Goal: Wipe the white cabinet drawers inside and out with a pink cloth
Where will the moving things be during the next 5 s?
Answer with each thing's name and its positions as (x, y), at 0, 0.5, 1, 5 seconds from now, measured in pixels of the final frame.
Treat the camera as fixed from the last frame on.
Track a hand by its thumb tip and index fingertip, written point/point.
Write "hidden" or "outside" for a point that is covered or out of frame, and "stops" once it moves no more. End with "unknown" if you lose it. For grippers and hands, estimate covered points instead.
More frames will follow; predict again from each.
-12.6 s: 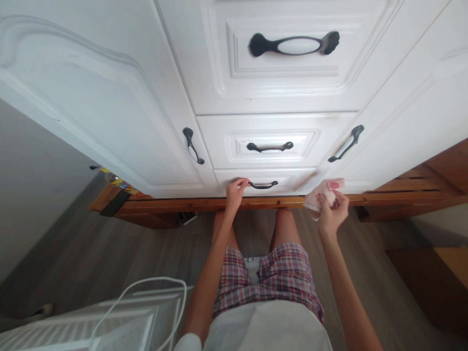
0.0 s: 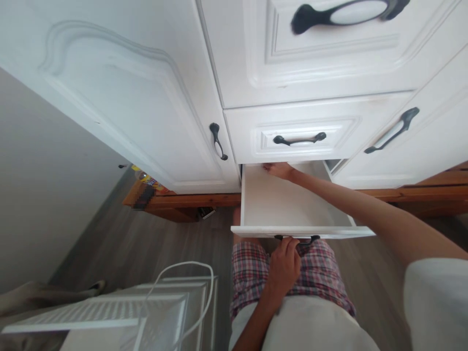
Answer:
pink cloth: hidden hidden (290, 215) (255, 172)
white drawer with black handle: (298, 233) (301, 232) (297, 230) (289, 174)
left hand: (290, 251)/(297, 241) (292, 250)/(305, 241) (283, 243)/(299, 234) unknown

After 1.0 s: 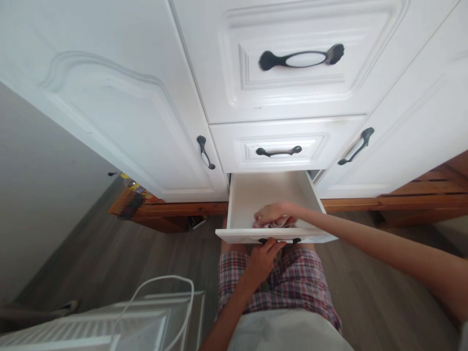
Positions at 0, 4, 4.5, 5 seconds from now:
pink cloth: (275, 221) (243, 179) (303, 197) hidden
white drawer with black handle: (278, 235) (271, 181) stops
right hand: (257, 223)/(259, 219) (248, 188)/(244, 181) (307, 195)/(313, 194) unknown

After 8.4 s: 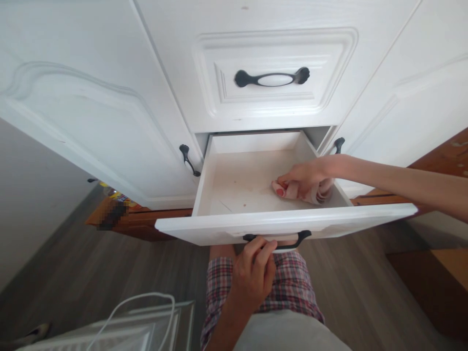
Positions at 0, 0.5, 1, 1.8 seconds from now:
pink cloth: (301, 191) (276, 207) (257, 172) (220, 165)
right hand: (304, 196)/(285, 190) (258, 211)/(259, 208) (260, 173)/(249, 172) (228, 170)/(219, 169)

